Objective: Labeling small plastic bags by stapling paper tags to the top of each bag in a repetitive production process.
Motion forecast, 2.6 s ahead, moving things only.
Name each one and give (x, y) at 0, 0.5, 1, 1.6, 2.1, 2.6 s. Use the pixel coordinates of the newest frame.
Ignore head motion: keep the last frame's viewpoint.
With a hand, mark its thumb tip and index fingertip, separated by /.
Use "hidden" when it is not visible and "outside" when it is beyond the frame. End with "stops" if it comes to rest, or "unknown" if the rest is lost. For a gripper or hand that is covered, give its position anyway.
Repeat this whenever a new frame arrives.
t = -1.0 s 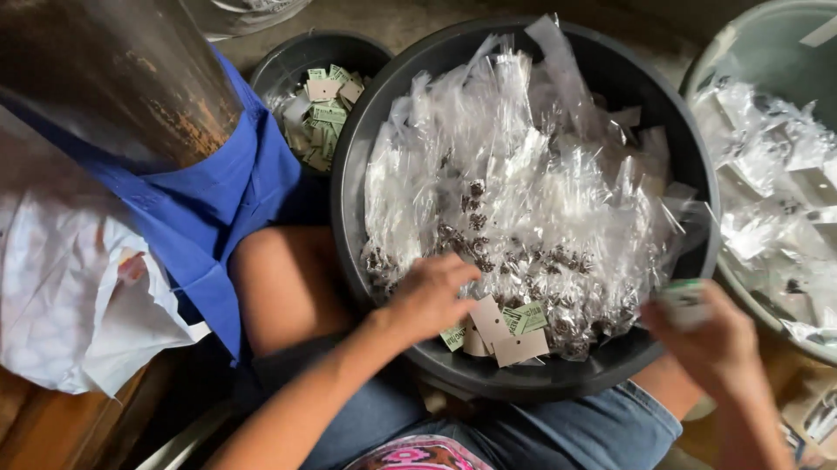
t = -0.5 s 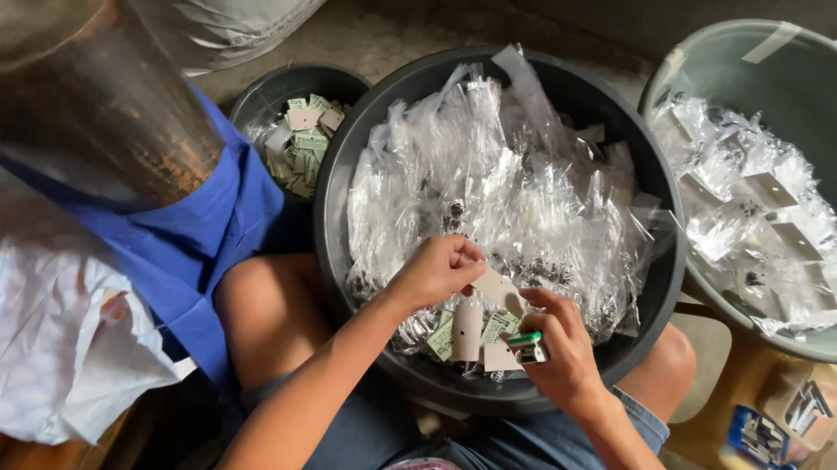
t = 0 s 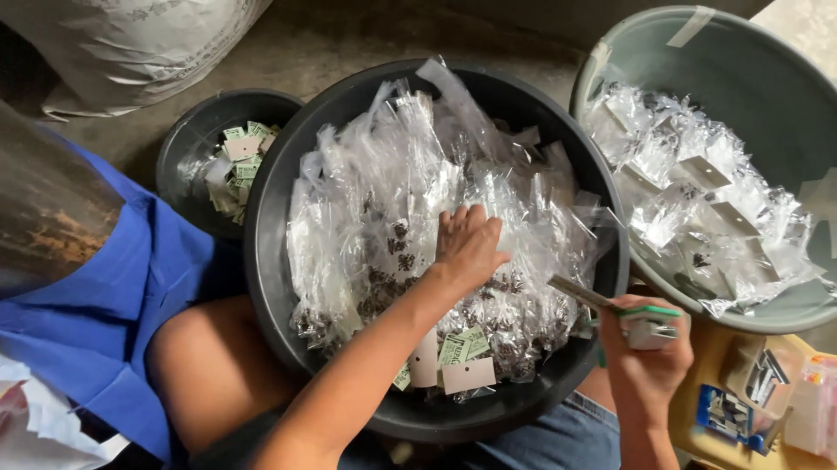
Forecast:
green and metal stapler: (650, 325) (602, 300) (634, 298) (617, 292) (636, 271) (586, 281)
folded paper tag: (578, 292) (539, 276) (530, 273) (532, 274) (503, 270) (485, 293)
small clear plastic bag with dark contents: hidden (517, 241) (528, 260) (514, 327) (506, 313) (497, 326)
left hand: (504, 252)/(493, 238) (506, 233)/(501, 235) (537, 291)/(521, 215) (520, 326)/(540, 296) (503, 283)/(503, 271) (482, 297)/(479, 305)
right hand: (605, 310)/(626, 306) (564, 299)/(579, 291) (556, 290)/(591, 278) (553, 293)/(585, 279) (645, 236)/(619, 233) (571, 257)/(555, 267)

